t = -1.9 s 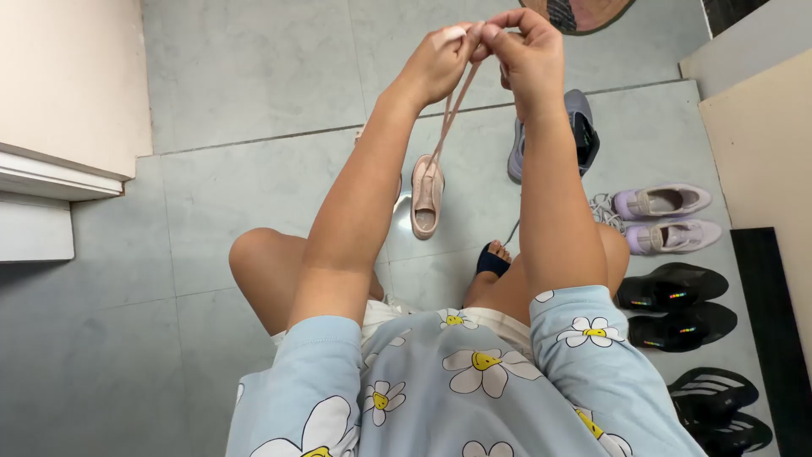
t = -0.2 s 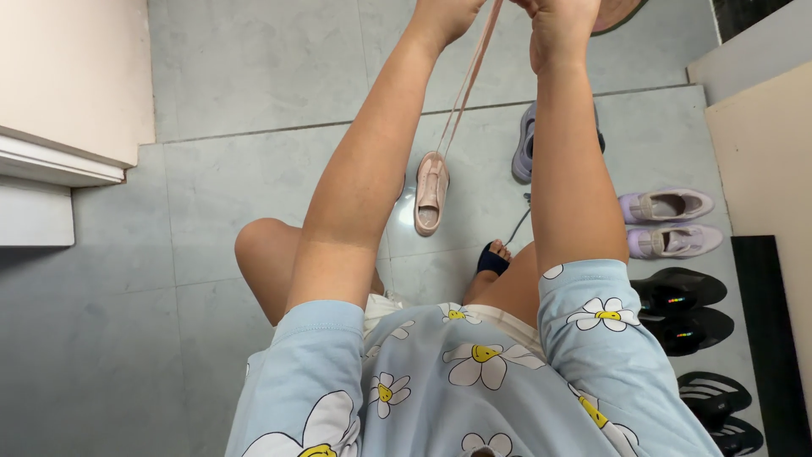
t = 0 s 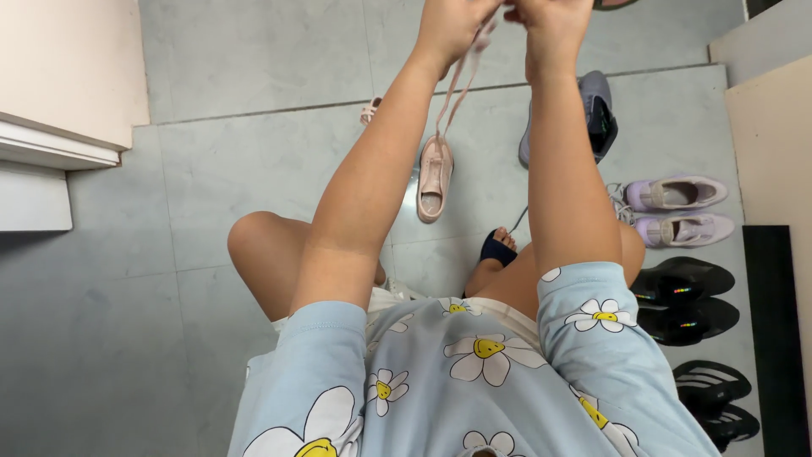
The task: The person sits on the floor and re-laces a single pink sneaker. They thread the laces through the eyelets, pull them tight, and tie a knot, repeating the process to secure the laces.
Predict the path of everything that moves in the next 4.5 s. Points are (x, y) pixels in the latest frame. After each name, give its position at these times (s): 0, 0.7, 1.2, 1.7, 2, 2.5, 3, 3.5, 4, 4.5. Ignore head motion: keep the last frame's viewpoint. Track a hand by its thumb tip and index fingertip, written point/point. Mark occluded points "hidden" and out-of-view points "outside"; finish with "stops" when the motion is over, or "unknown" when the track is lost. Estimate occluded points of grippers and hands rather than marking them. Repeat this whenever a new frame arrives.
pink sneaker: (434, 179) (434, 179) (439, 120) (436, 70) (424, 83) (430, 82) (430, 78) (410, 67) (416, 61) (413, 69)
pink shoelace: (457, 84) (432, 163) (441, 141) (438, 110) (427, 133) (428, 136) (419, 135) (413, 127) (409, 86) (409, 71)
left hand: (496, 4)/(490, 19) (406, 153)/(405, 142) (431, 151)/(424, 136) (423, 76)/(418, 65) (416, 95)/(416, 88) (428, 95)/(416, 104) (413, 98)/(414, 96) (399, 84)/(394, 85) (428, 88)/(406, 76) (422, 74)/(418, 73)
right hand: (510, 2)/(519, 1) (536, 130)/(544, 123) (455, 160)/(469, 142) (505, 103)/(501, 76) (492, 111)/(488, 94) (500, 100)/(494, 84) (495, 100)/(486, 81) (481, 94)/(476, 73) (484, 92)/(496, 81) (488, 106)/(493, 92)

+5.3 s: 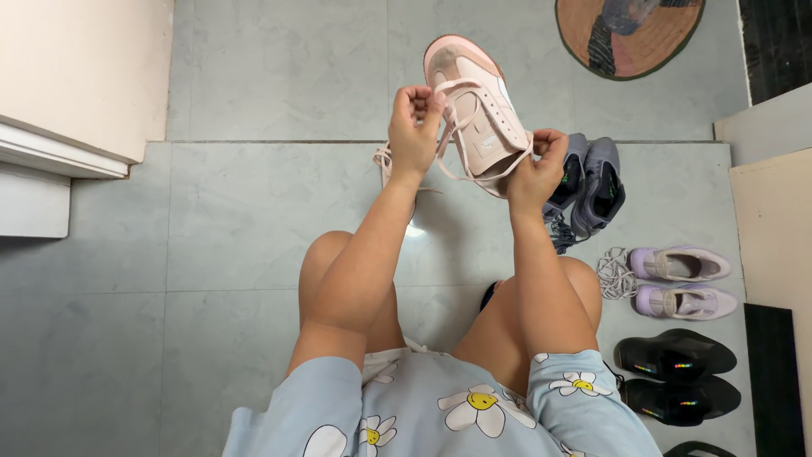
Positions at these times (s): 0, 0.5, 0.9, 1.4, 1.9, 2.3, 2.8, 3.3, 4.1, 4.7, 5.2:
pink sneaker: (477, 112) (473, 104) (478, 96) (485, 103) (485, 106) (495, 105) (491, 98) (497, 98) (513, 93) (518, 93) (569, 85)
pink shoelace: (449, 117) (452, 98) (464, 112) (463, 121) (467, 129) (476, 141) (478, 112) (480, 128) (490, 123) (496, 132) (496, 95)
left hand: (443, 98)/(436, 98) (470, 120)/(464, 117) (496, 160)/(495, 156) (474, 124)/(460, 120) (455, 123)/(455, 136) (470, 131)/(464, 133) (503, 166)/(494, 163) (487, 119)/(479, 115) (480, 103)/(477, 97) (468, 86)/(479, 110) (398, 130)/(394, 121)
right hand: (522, 138)/(536, 135) (513, 144)/(524, 138) (518, 143)/(532, 139) (521, 138)/(536, 138) (526, 136)/(548, 135) (537, 136)/(558, 136) (535, 133)/(555, 133) (533, 138)/(552, 136) (555, 129)/(572, 127) (565, 130)/(581, 129) (587, 134)/(604, 132)

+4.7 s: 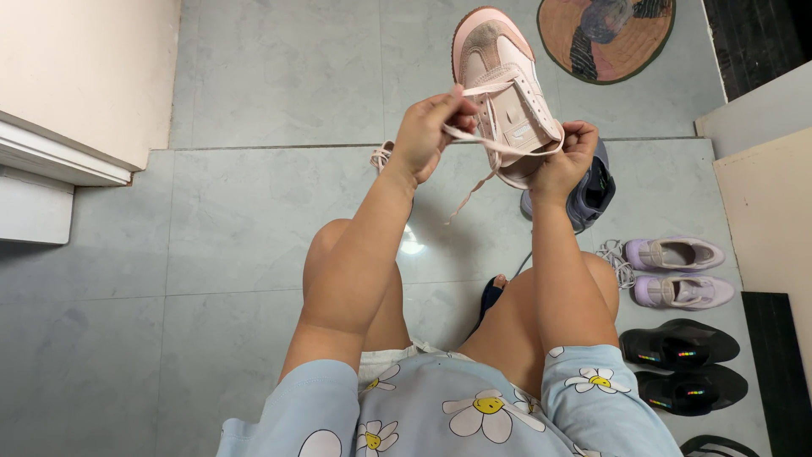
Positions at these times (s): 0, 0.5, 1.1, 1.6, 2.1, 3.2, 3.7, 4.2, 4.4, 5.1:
pink sneaker: (505, 95) (554, 86) (496, 101) (484, 94) (468, 176) (479, 186) (474, 193) (455, 194) (460, 176) (471, 165)
pink shoelace: (485, 132) (484, 98) (477, 101) (486, 99) (527, 123) (496, 166) (491, 168) (509, 162) (494, 164) (496, 164)
left hand: (456, 88)/(467, 111) (391, 136)/(387, 127) (470, 131)/(451, 92) (462, 117)/(471, 100) (462, 168)/(464, 168) (473, 178)/(486, 168) (471, 190)/(486, 179) (446, 184)/(459, 177) (449, 171)/(461, 160) (462, 165)/(474, 152)
right hand: (553, 129)/(568, 127) (575, 133)/(591, 130) (526, 149)/(541, 144) (502, 139)/(518, 128) (585, 116)/(570, 124) (509, 138)/(514, 147) (501, 143)/(507, 134) (586, 108)/(589, 103) (559, 118)/(560, 117) (499, 143)/(518, 127)

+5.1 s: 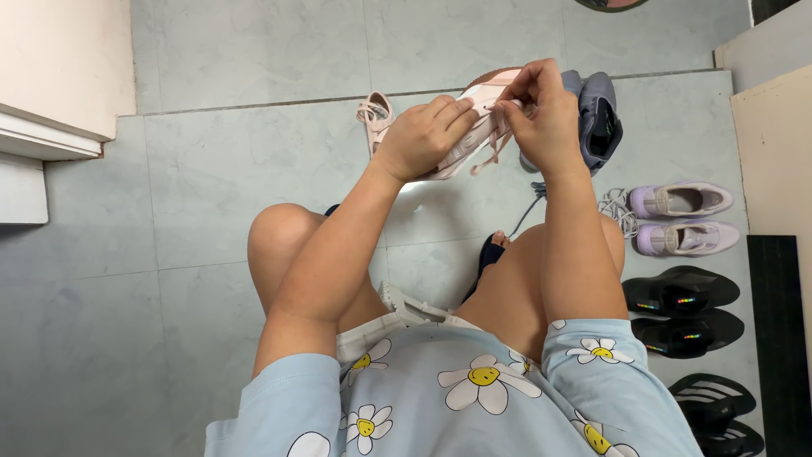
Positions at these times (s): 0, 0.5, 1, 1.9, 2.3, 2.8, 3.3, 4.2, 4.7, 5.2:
pink sneaker: (467, 129) (465, 150) (469, 149) (484, 114) (460, 145) (435, 125) (467, 117) (478, 98) (457, 95) (486, 91)
pink shoelace: (495, 127) (488, 138) (490, 128) (493, 97) (470, 122) (524, 109) (471, 98) (484, 86) (449, 127) (486, 85)
left hand: (456, 129)/(470, 113) (465, 126)/(476, 113) (464, 119)/(476, 107) (468, 108)/(477, 84) (449, 122)/(460, 109) (414, 116)/(422, 98) (452, 102)/(455, 92) (453, 90)/(457, 77) (431, 73)/(434, 62) (469, 98)/(474, 84)
right hand: (499, 102)/(520, 82) (485, 106)/(505, 85) (496, 107)/(494, 101) (493, 108)/(498, 101) (484, 152)/(483, 140) (665, 87)/(658, 92) (472, 109)/(486, 106) (475, 103)/(488, 102) (467, 221)/(462, 217) (480, 94)/(494, 94)

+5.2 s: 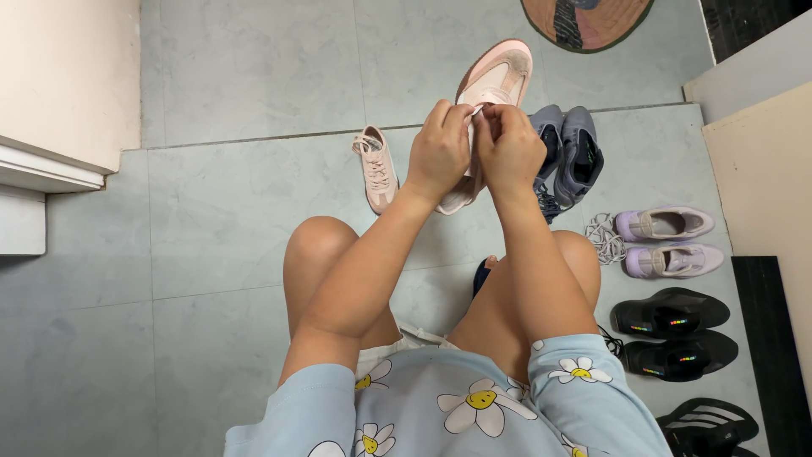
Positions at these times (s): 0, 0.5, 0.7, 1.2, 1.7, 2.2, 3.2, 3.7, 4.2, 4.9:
pink sneaker: (480, 117) (469, 112) (485, 109) (497, 112) (495, 130) (489, 141) (486, 137) (479, 139) (471, 150) (419, 137)
pink shoelace: (480, 112) (464, 145) (482, 121) (496, 122) (497, 130) (499, 144) (505, 130) (496, 137) (495, 140) (506, 151)
left hand: (465, 122)/(469, 110) (443, 102)/(447, 89) (457, 114)/(462, 97) (467, 121)/(475, 103) (473, 133)/(482, 116) (478, 147)/(486, 123) (489, 150)/(493, 131) (482, 152)/(481, 144) (463, 156)/(469, 147) (410, 125)/(415, 122)
right hand: (475, 119)/(487, 119) (472, 219)/(472, 215) (477, 144)/(487, 141) (503, 126)/(513, 120) (503, 136)/(511, 134) (512, 141)/(510, 140) (507, 134)/(527, 129) (502, 137)/(524, 128) (519, 132)/(530, 116) (584, 142)/(591, 140)

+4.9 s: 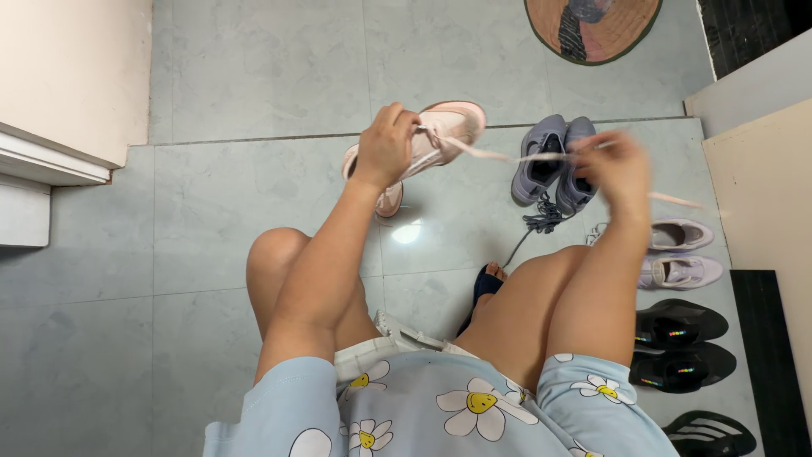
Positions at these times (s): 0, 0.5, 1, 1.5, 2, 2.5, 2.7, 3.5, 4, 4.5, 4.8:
pink sneaker: (421, 140) (476, 127) (482, 99) (481, 106) (480, 114) (470, 107) (478, 92) (463, 127) (459, 115) (470, 86) (469, 83)
pink shoelace: (507, 155) (471, 132) (477, 119) (481, 121) (480, 127) (476, 122) (483, 120) (474, 150) (479, 136) (470, 120) (481, 122)
left hand: (413, 128)/(418, 125) (465, 124)/(464, 115) (473, 121)/(470, 115) (471, 111)/(471, 114) (472, 128)/(469, 124) (468, 111)/(466, 119) (466, 104)/(461, 99) (479, 138)/(479, 134) (483, 131)/(473, 133) (461, 92)/(452, 87) (488, 115)/(480, 116)
right hand: (585, 148)/(592, 145) (517, 122)/(526, 116) (502, 130)/(528, 112) (515, 125)/(537, 112) (509, 127)/(531, 114) (525, 122)/(538, 112) (538, 122)/(547, 108) (520, 132)/(531, 110) (507, 124)/(519, 114) (518, 112)/(528, 108) (517, 110)/(533, 105)

